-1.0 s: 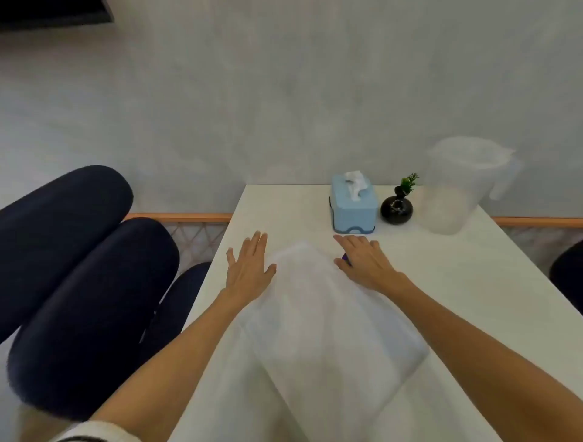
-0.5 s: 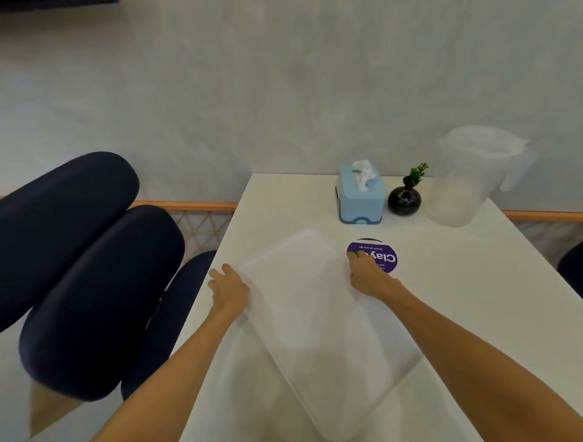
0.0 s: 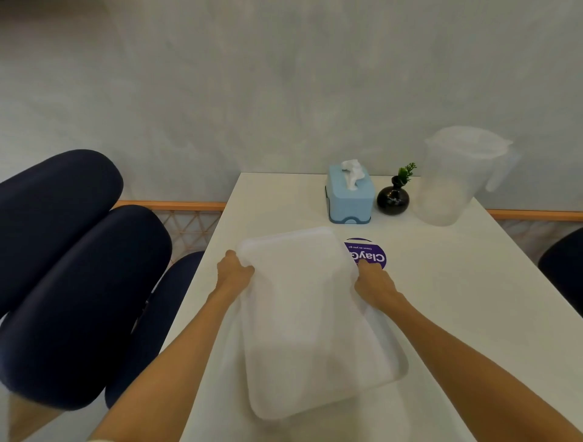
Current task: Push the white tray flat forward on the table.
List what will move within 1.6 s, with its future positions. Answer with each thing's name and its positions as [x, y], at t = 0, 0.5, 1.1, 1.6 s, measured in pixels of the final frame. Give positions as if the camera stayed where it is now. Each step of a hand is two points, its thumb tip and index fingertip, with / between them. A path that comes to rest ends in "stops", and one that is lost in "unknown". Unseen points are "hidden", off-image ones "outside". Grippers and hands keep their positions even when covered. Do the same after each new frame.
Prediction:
white plastic tray: [308, 312] [286, 303] [262, 280] [263, 282]
left hand: [250, 268]/[236, 257] [221, 290]/[224, 289] [207, 265]/[207, 261] [224, 240]/[217, 229]
right hand: [363, 279]/[362, 271] [350, 284]/[350, 276] [321, 267]/[321, 259] [332, 250]/[334, 248]

